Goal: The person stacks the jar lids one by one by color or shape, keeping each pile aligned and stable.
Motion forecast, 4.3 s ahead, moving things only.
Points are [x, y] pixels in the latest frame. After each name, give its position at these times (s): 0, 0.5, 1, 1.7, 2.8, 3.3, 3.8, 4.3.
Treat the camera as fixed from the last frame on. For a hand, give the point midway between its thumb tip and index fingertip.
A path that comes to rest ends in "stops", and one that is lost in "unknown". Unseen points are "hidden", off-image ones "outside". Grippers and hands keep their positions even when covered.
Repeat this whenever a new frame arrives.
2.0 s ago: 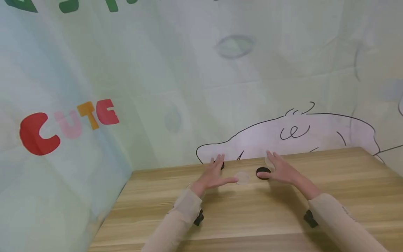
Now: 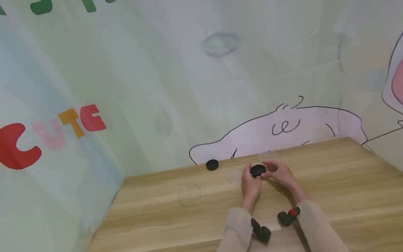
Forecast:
black jar lid: [258, 171] [263, 175] [277, 190] [276, 192] stops
black jar lid: [212, 165] [212, 165] [212, 165] [212, 165] [212, 165] [212, 165] [213, 164] [213, 155]
left hand: [247, 169] [253, 172] [268, 190] [268, 193] [227, 160] [196, 164] [203, 166] [205, 157]
right hand: [253, 168] [255, 174] [270, 189] [271, 192] [238, 157] [208, 160] [208, 164] [210, 155]

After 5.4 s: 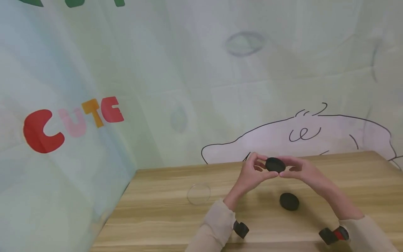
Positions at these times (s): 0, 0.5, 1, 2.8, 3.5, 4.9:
black jar lid: [275, 165] [287, 184] [290, 196] stops
left hand: [264, 167] [278, 183] [282, 195] [235, 166] [174, 186] [182, 192]
right hand: [269, 165] [280, 182] [282, 193] [275, 161] [200, 175] [195, 189]

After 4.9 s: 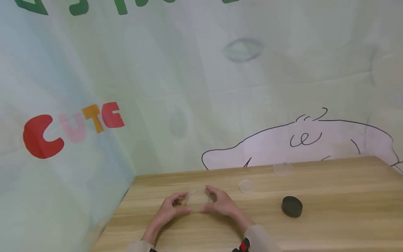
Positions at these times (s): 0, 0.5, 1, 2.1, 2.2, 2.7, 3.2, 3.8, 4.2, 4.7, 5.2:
large clear lid: [197, 201] [219, 193] [233, 205] [237, 216] stops
medium translucent lid: [283, 169] [283, 169] [283, 169] [283, 169] [283, 169] [283, 169] [283, 169] [283, 169] [283, 169] [284, 170] [284, 160]
left hand: [182, 198] [204, 191] [220, 199] [224, 214] [224, 214] [224, 214] [223, 213] [249, 170] [266, 166] [270, 171] [270, 160]
right hand: [196, 195] [218, 186] [233, 195] [234, 209] [234, 209] [234, 209] [237, 203] [273, 156] [283, 163] [280, 171] [281, 160]

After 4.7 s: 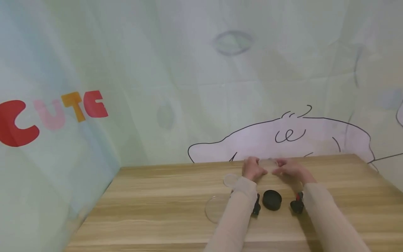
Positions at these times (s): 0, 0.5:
medium translucent lid: [268, 165] [268, 156]
left hand: [255, 166] [255, 155]
right hand: [264, 167] [266, 155]

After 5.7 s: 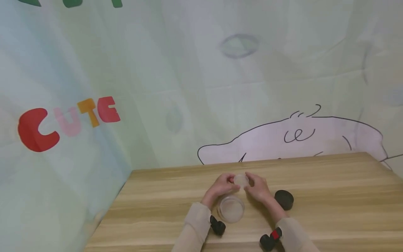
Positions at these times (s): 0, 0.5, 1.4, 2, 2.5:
small translucent lid: [241, 181] [241, 181] [237, 169] [231, 197] [231, 204]
left hand: [231, 183] [231, 182] [226, 171] [221, 198] [221, 204]
right hand: [237, 178] [238, 178] [232, 168] [227, 195] [228, 202]

